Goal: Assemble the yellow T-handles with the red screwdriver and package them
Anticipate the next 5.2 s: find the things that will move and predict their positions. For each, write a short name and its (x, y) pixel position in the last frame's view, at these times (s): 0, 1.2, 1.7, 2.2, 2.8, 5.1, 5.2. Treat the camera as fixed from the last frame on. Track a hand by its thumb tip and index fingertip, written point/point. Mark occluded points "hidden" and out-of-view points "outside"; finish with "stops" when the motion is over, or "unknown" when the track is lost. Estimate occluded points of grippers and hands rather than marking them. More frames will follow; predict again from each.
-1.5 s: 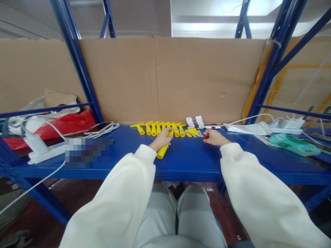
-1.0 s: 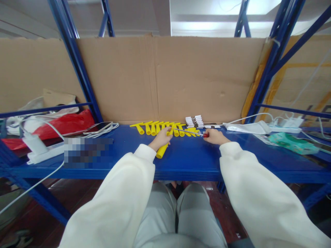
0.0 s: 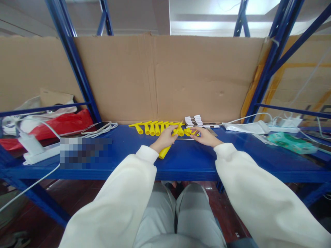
yellow plastic T-handle: (168, 146) (173, 147) (172, 147) (172, 147) (190, 141) (183, 131) (183, 131)
left hand: (178, 134)/(179, 125) (183, 136)/(187, 127) (184, 137)/(186, 127) (182, 136)/(183, 127) (197, 131)/(198, 125) (180, 137)/(189, 134) (180, 137)/(190, 134)
right hand: (190, 135)/(187, 130) (196, 130)/(196, 131) (210, 134)/(209, 136) (210, 129)/(209, 131) (212, 130)/(210, 131) unknown

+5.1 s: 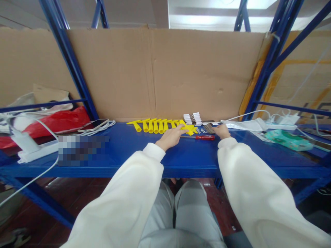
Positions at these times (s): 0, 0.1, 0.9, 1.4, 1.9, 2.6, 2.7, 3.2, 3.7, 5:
yellow plastic T-handle: (182, 128) (182, 128) (188, 128) (189, 129) (183, 128) (180, 128) (179, 127) (185, 124) (170, 119) (159, 120)
left hand: (178, 134)/(188, 131) (179, 134)/(188, 131) (181, 134)/(189, 131) (181, 136)/(190, 133) (174, 131)/(180, 126) (175, 132)/(180, 122) (175, 132)/(180, 121) (177, 132)/(180, 124) (167, 121)/(164, 117) (160, 123)/(162, 121)

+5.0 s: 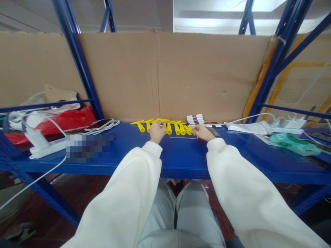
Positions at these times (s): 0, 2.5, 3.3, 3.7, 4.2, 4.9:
yellow plastic T-handle: (162, 121) (163, 116) (186, 121) (186, 127) (180, 131) (176, 138)
left hand: (163, 124)/(165, 122) (160, 118)/(159, 114) (177, 125)/(178, 120) (181, 135)/(182, 127) (177, 136)/(179, 133) (180, 138)/(184, 135)
right hand: (193, 130)/(191, 132) (201, 125)/(197, 122) (208, 111)/(208, 117) (202, 120)/(203, 122) (194, 129)/(195, 132) (188, 133)/(190, 137)

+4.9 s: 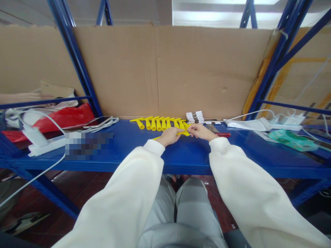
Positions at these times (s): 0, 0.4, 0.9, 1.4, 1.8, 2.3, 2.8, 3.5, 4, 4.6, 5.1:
flat metal blade: hidden hidden hidden hidden hidden (195, 121) (188, 130) (190, 132) (190, 133) (190, 133) (193, 133)
left hand: (179, 135)/(184, 131) (180, 134)/(183, 131) (180, 136)/(185, 132) (181, 136)/(185, 133) (181, 136)/(185, 132) (181, 136)/(185, 132) (180, 136)/(184, 132) (181, 135)/(187, 131) (182, 136)/(189, 133) (181, 135)/(189, 133) (181, 136)/(194, 132)
right hand: (188, 130)/(190, 134) (213, 129)/(210, 130) (214, 128)/(216, 127) (212, 129)/(217, 127) (211, 128)/(215, 127) (197, 124)/(200, 127) (188, 136)/(193, 137) (187, 137)/(192, 139) (188, 140)/(194, 140) (186, 130)/(192, 134) (189, 125)/(194, 129)

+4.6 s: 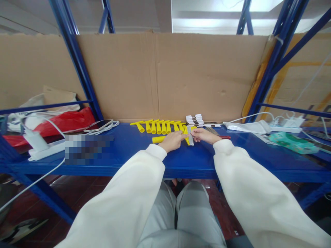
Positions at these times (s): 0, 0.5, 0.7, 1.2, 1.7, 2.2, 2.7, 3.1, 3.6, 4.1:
small yellow clamp plate: hidden hidden hidden hidden hidden hidden (198, 121) (205, 127) (196, 128) (190, 133)
left hand: (181, 138)/(189, 136) (181, 139)/(194, 135) (181, 138)/(193, 135) (183, 138)/(190, 135) (182, 138)/(188, 135) (182, 139)/(189, 135) (182, 139)/(189, 135) (183, 139)/(189, 134) (182, 139)/(189, 132) (182, 140)/(185, 123)
right hand: (186, 133)/(192, 137) (188, 128)/(194, 132) (188, 129)/(194, 132) (194, 127)/(197, 130) (193, 131)/(192, 128) (194, 131)/(191, 131) (203, 114)/(201, 115) (203, 118)/(202, 120) (195, 124)/(196, 123) (184, 129)/(194, 131)

